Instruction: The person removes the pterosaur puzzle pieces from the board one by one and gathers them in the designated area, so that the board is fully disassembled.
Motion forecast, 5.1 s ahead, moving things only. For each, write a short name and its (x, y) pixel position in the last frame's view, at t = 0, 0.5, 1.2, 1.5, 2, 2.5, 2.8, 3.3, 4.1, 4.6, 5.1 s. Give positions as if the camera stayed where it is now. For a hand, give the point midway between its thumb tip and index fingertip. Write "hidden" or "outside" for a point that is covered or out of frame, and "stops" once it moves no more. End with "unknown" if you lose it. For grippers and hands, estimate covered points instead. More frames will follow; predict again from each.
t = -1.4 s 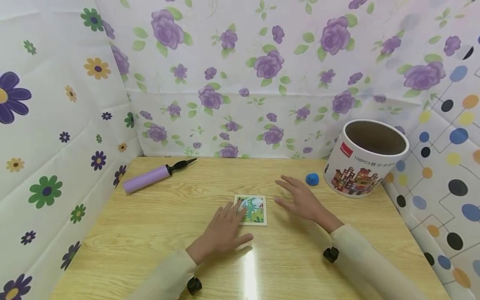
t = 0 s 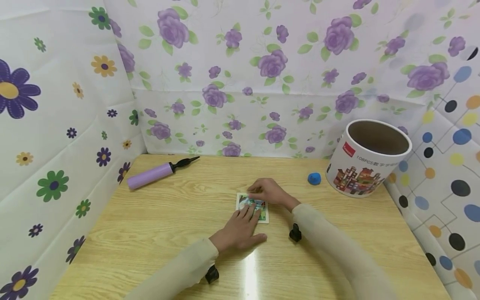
puzzle corner piece with dark brown and green patch: (244, 199) (244, 199) (245, 199) (245, 197) (245, 198) (245, 198) (245, 198) (244, 198) (244, 198) (245, 197) (252, 193)

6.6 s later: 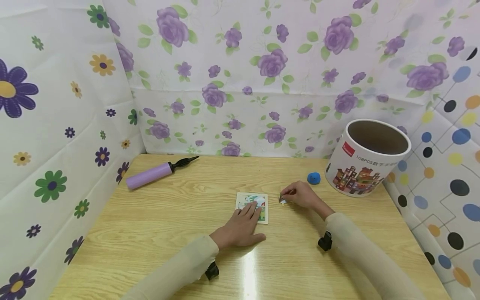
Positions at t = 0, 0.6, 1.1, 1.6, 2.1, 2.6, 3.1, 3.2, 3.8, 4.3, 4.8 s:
white and teal puzzle edge piece: (252, 199) (252, 199) (252, 199) (252, 199) (252, 199) (252, 199) (253, 199) (253, 199) (258, 194) (276, 195) (293, 198)
right hand: (278, 194) (272, 190) (257, 191) (248, 193) (247, 195) (248, 196) (248, 194) (248, 194) (256, 189) (275, 190) (289, 193)

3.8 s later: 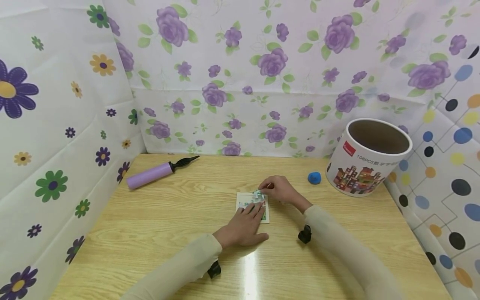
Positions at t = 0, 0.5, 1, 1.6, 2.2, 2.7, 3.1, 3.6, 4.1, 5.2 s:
white and teal puzzle edge piece: (258, 194) (277, 194) (293, 198) (297, 200) hidden hidden hidden (298, 200) stops
pale blue and white puzzle corner piece: (262, 200) (262, 200) (262, 200) (262, 200) (262, 200) (262, 200) (262, 200) (261, 199) (260, 200) (289, 195)
right hand: (256, 189) (275, 189) (289, 192) (294, 195) (274, 190) (258, 193) (254, 197) (253, 199) (255, 197) (285, 189)

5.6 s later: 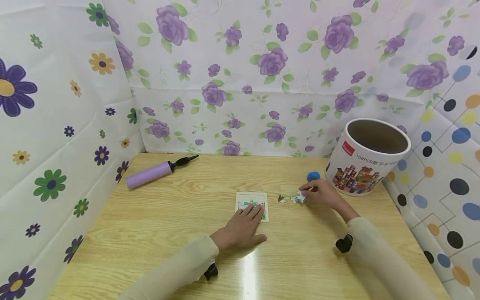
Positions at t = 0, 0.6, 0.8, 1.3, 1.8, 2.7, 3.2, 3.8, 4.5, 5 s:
pale blue and white puzzle corner piece: (301, 196) (312, 199) stops
right hand: (296, 190) (307, 194) (307, 194) (306, 194) (290, 188) (259, 190) (247, 195) (242, 200) stops

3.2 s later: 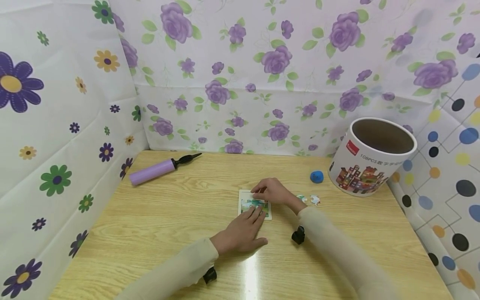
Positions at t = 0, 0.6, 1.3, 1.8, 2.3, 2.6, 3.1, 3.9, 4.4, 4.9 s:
light blue puzzle edge piece: (246, 205) (246, 205) (246, 205) (247, 204) (247, 204) (248, 203) (264, 195) (284, 206) (285, 210) (286, 210)
right hand: (249, 193) (244, 199) (244, 200) (244, 199) (244, 199) (245, 197) (259, 190) (282, 200) (282, 205) (282, 206)

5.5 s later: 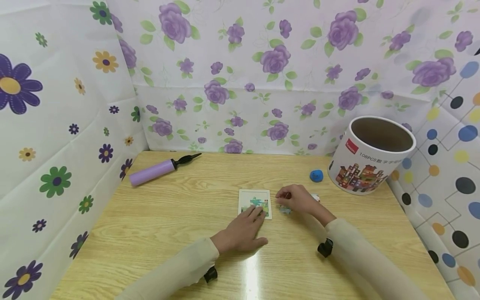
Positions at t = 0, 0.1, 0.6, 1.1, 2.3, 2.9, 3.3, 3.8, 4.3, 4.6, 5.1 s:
teal green puzzle piece: (256, 202) (256, 202) (256, 202) (256, 202) (255, 204) (256, 203) (262, 200) (285, 198) (297, 204) (301, 210) (301, 211)
right hand: (273, 198) (269, 197) (255, 194) (250, 197) (251, 197) (251, 196) (260, 191) (282, 191) (294, 196) (297, 202) (296, 203)

